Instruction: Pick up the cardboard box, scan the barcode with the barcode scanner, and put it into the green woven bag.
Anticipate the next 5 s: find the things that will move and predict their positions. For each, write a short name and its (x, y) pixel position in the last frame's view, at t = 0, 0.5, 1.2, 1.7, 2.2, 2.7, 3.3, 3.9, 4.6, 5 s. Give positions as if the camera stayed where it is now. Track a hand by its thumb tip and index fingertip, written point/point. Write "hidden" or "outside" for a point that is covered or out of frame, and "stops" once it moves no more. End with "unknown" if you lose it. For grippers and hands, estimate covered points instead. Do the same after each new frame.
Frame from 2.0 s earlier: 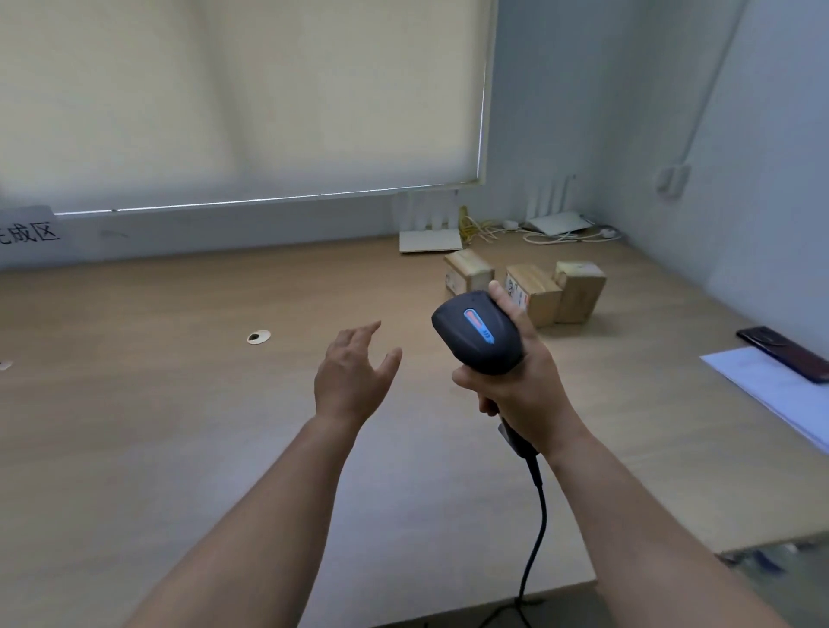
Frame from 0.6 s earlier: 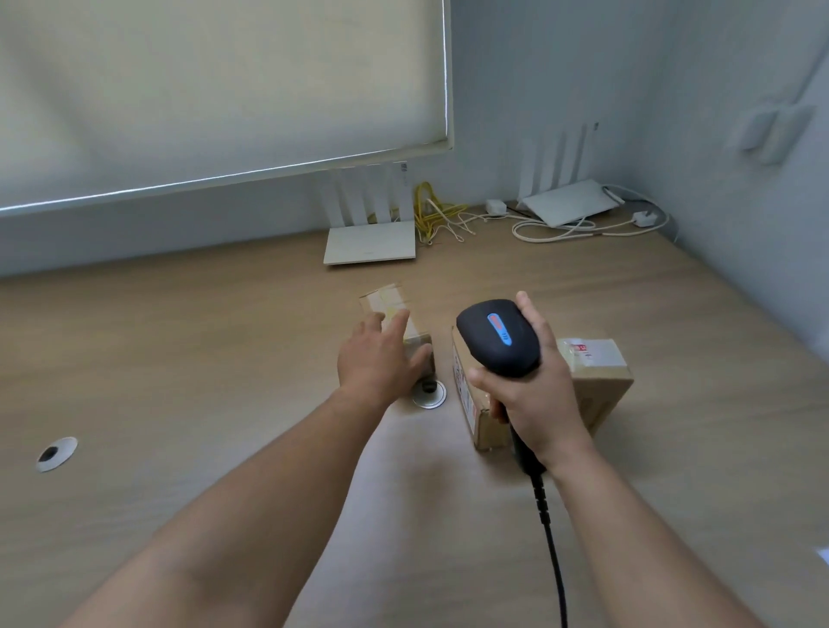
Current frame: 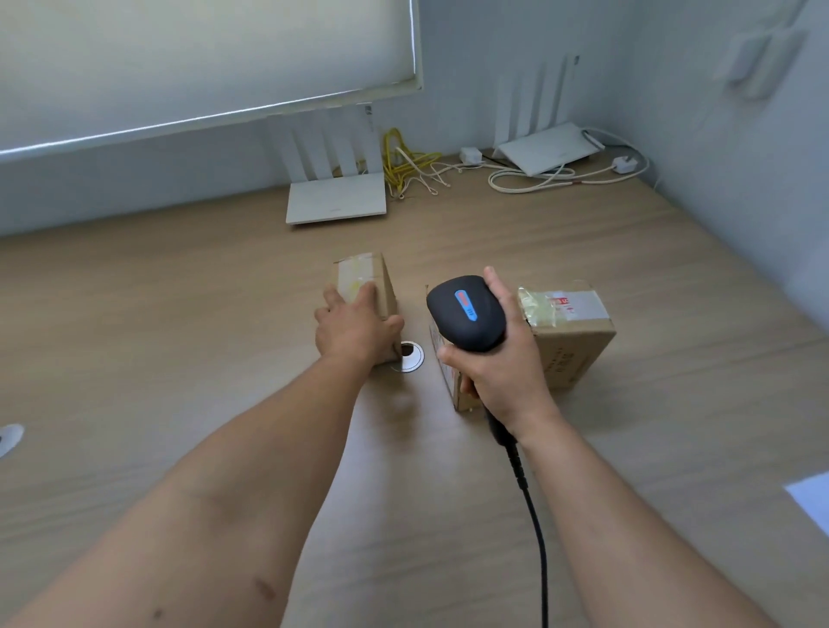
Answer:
black barcode scanner: (469, 321) (359, 465) outside outside outside outside outside outside hidden outside
small taped cardboard box with white label: (368, 300) (299, 411) outside outside outside outside outside outside outside outside
left hand: (390, 316)/(371, 288) (290, 473)/(268, 409) outside outside outside outside outside outside outside outside
right hand: (438, 353)/(482, 267) (317, 515)/(367, 379) outside outside outside outside outside outside unknown

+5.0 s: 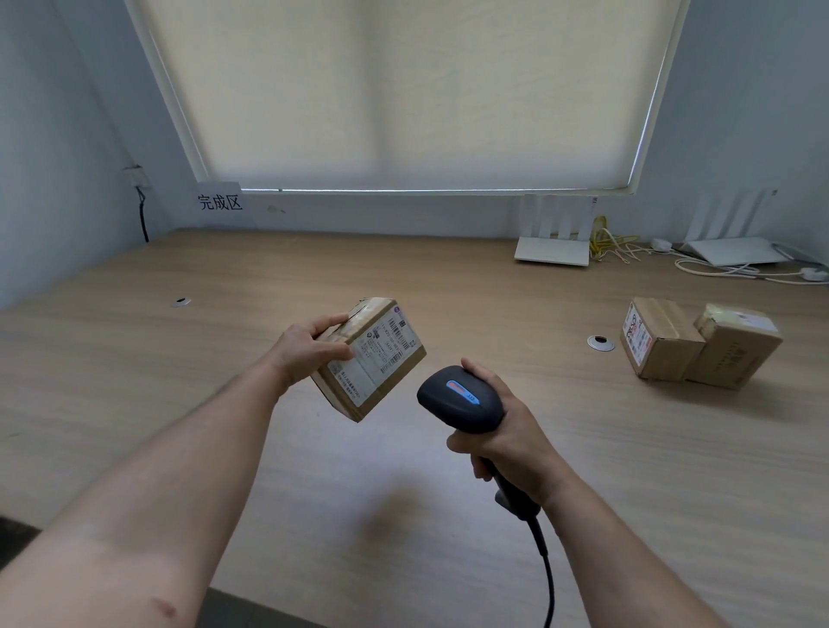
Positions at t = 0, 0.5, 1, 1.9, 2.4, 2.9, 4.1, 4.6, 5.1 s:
black barcode scanner: (466, 405) (424, 402) (228, 427) outside outside outside outside (178, 427) (431, 450)
small taped cardboard box with white label: (369, 357) (315, 398) (81, 469) outside outside outside outside hidden hidden
left hand: (347, 357)/(349, 318) (318, 414)/(267, 374) (132, 472)/(61, 441) outside outside outside outside (134, 441)/(111, 404) (359, 445)/(345, 408)
right hand: (452, 447)/(455, 363) (404, 441)/(418, 352) (209, 476)/(214, 373) outside outside outside outside (161, 474)/(170, 367) (397, 490)/(437, 389)

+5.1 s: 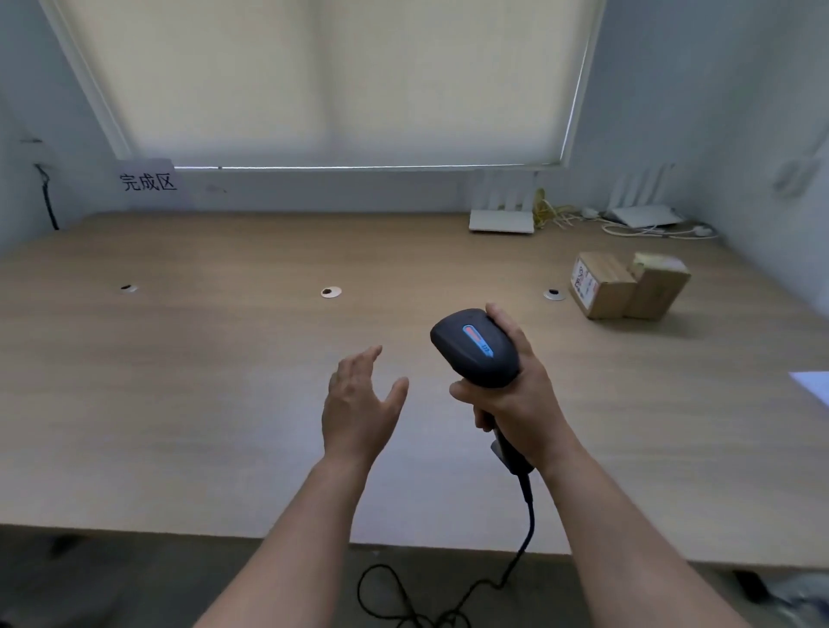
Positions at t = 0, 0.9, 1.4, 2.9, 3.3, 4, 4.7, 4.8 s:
black barcode scanner: (479, 355) (667, 261) (719, 245) (618, 297) (571, 335) (614, 332) (608, 330) (603, 329)
cardboard box with red-and-white label: (602, 285) (602, 285) (602, 285) (533, 341) (508, 376) (536, 374) (510, 362) (500, 336)
left hand: (398, 374)/(377, 347) (581, 294)/(566, 261) (641, 279)/(627, 250) (548, 336)/(530, 311) (499, 361)/(490, 343) (563, 378)/(522, 358) (521, 366)/(490, 326) (510, 350)/(476, 317)
right hand: (452, 393)/(481, 305) (638, 287)/(676, 220) (695, 266)/(728, 212) (600, 317)/(626, 264) (551, 356)/(579, 298) (591, 357)/(619, 293) (587, 353)/(610, 293) (585, 352)/(604, 294)

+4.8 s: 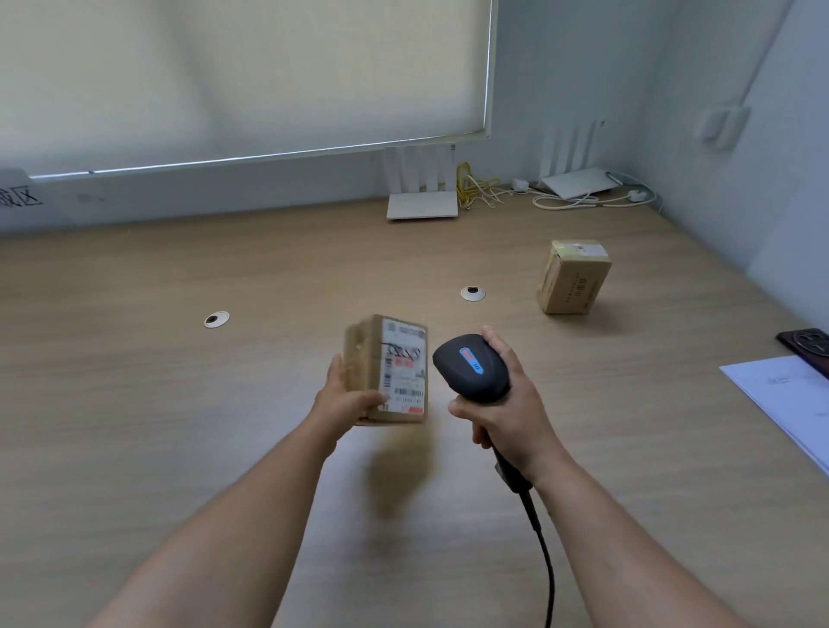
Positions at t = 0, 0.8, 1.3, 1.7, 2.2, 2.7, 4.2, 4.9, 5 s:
black barcode scanner: (474, 375) (453, 387) (459, 386) (446, 395) (449, 395) (457, 388) outside hidden hidden
cardboard box with red-and-white label: (386, 369) (348, 332) (345, 331) (359, 345) (361, 351) (364, 350) outside outside hidden
left hand: (383, 399)/(347, 356) (357, 374)/(309, 326) (353, 372)/(306, 324) (333, 360)/(320, 333) (333, 358)/(328, 334) (338, 359)/(330, 332) outside unknown
right hand: (453, 408)/(476, 328) (430, 430)/(445, 346) (435, 429)/(449, 345) (433, 441)/(427, 346) (437, 449)/(424, 349) (441, 434)/(442, 341) outside unknown

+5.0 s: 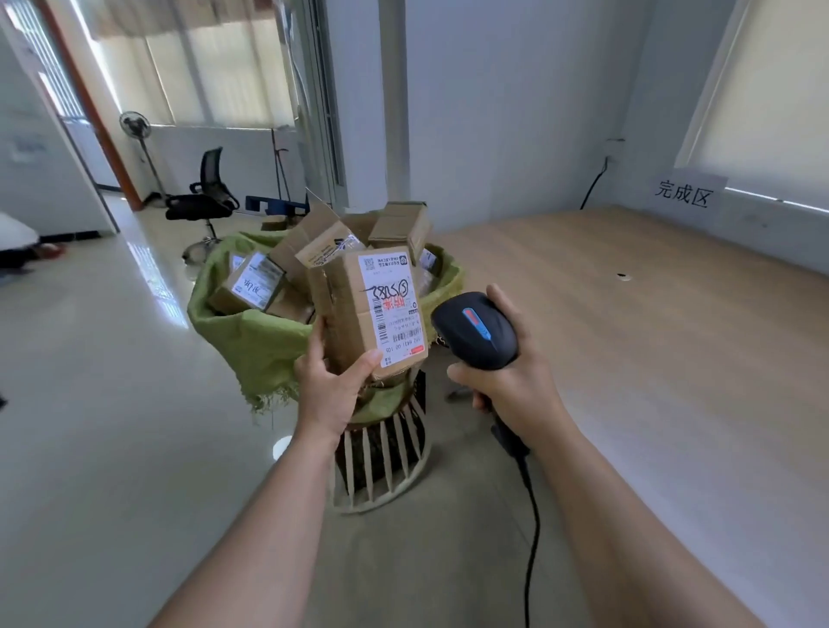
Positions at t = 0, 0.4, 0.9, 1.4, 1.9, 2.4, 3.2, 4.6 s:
black barcode scanner: (478, 338) (373, 294) (335, 268) (383, 289) (573, 399) outside hidden hidden
cardboard box with red-and-white label: (369, 312) (272, 275) (286, 291) (290, 293) (290, 293) hidden hidden hidden
left hand: (388, 348)/(333, 306) (272, 293)/(217, 268) (255, 277)/(242, 292) (323, 286)/(313, 267) (490, 380)/(489, 340) outside unknown
right hand: (452, 375)/(485, 287) (354, 326)/(377, 248) (317, 293)/(340, 231) (362, 314)/(394, 252) (523, 423)/(603, 341) outside unknown

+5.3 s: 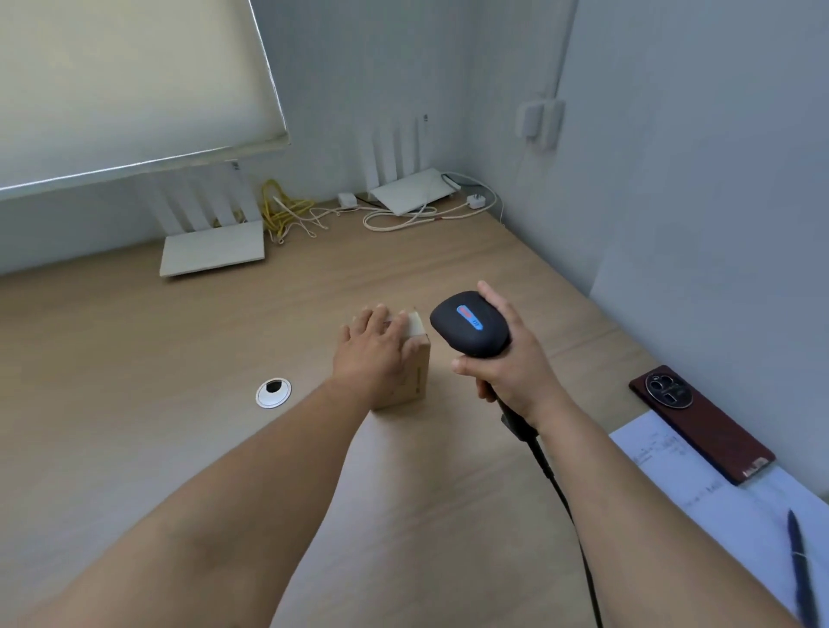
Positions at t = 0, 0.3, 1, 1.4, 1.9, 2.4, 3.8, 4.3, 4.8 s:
black barcode scanner: (473, 330) (464, 343) (489, 392) (523, 409) (456, 476) outside hidden hidden hidden
cardboard box with yellowish tape and handwritten number: (403, 361) (401, 381) (409, 413) (447, 437) (355, 465) (149, 532) outside outside outside
left hand: (415, 334)/(403, 311) (415, 398)/(404, 333) (419, 428)/(370, 389) (447, 464)/(427, 393) (353, 528)/(303, 440) outside/(8, 572) outside outside unknown
right hand: (454, 366)/(473, 282) (445, 381)/(465, 292) (467, 433)/(490, 335) (498, 448)/(526, 353) (431, 533)/(451, 401) outside/(182, 602) unknown

